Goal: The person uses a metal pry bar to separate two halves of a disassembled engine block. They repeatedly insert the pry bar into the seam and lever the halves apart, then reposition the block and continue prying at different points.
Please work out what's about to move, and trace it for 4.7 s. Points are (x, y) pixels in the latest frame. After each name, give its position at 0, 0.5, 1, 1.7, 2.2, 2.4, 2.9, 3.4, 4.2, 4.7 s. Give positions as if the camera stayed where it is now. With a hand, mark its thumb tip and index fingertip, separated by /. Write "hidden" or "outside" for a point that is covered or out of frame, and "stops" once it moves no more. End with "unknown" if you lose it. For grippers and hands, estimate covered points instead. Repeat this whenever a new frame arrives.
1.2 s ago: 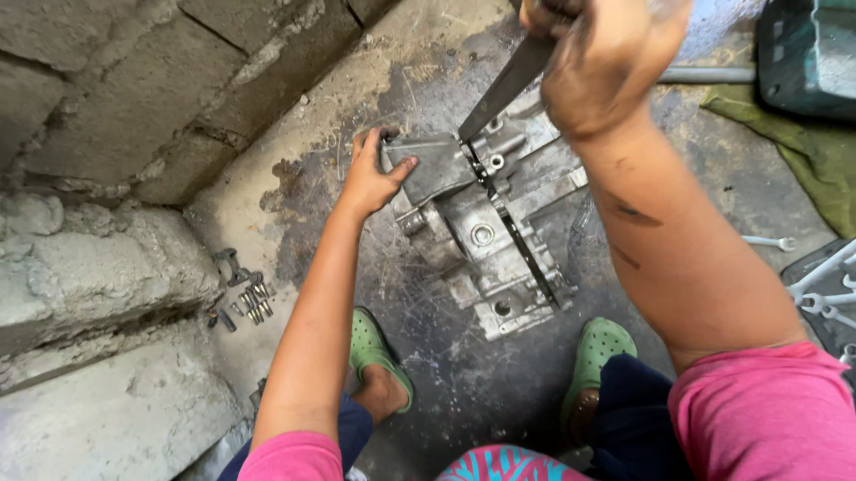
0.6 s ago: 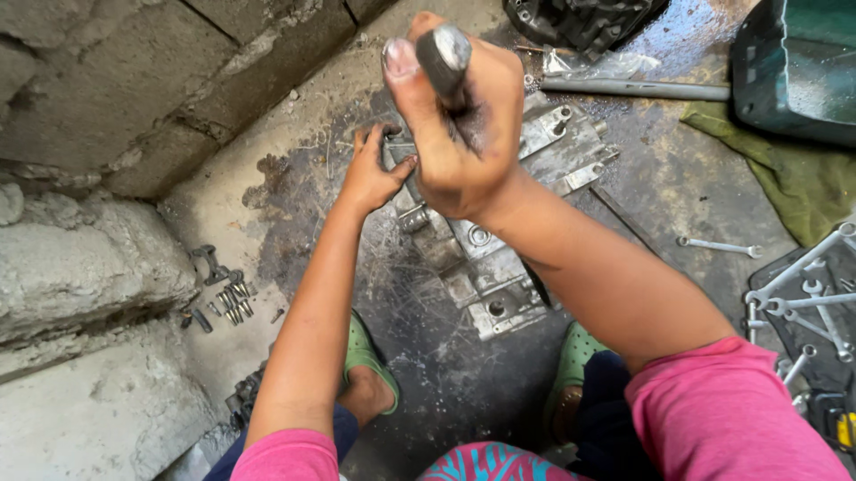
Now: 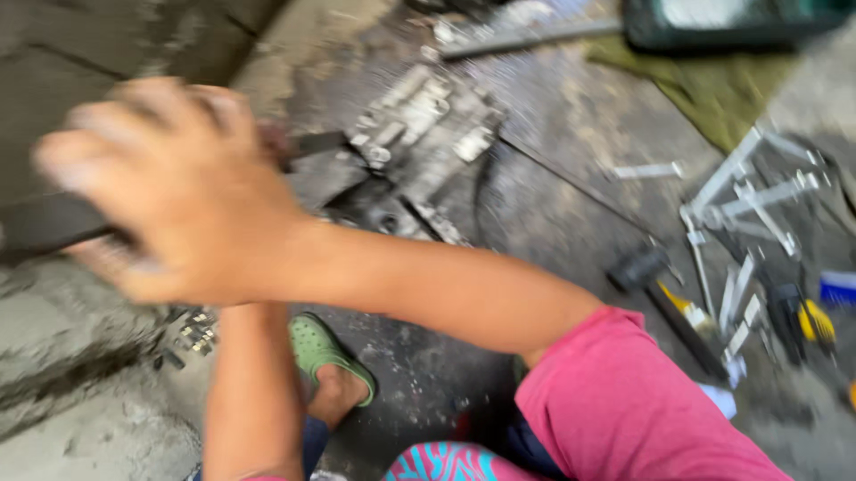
flat metal pry bar: (94, 220) (202, 148) (212, 157) (258, 81) (244, 88) (250, 91) (294, 95) (293, 133) (268, 68) (279, 89)
black rubber mallet: (658, 294) (667, 304) (652, 269) (652, 269) (652, 269) (652, 269) (663, 287) (674, 305) (499, 124) (477, 144)
left hand: (257, 147)/(253, 146) (293, 99)/(283, 133) (308, 100)/(284, 145) (308, 55)/(288, 86) (296, 63)/(292, 102) (301, 61)/(289, 109) (331, 75)/(332, 97) (255, 102)/(260, 121) (313, 55)/(288, 78) (308, 62)/(299, 92)
right hand: (105, 253)/(88, 157) (621, 276)/(663, 257) (467, 87)/(484, 79) (477, 89)/(503, 83) (480, 97)/(507, 92) (477, 93)/(503, 89) (494, 109)/(513, 103) (642, 302)/(692, 281) (570, 88)/(510, 108) (582, 31)/(513, 101)

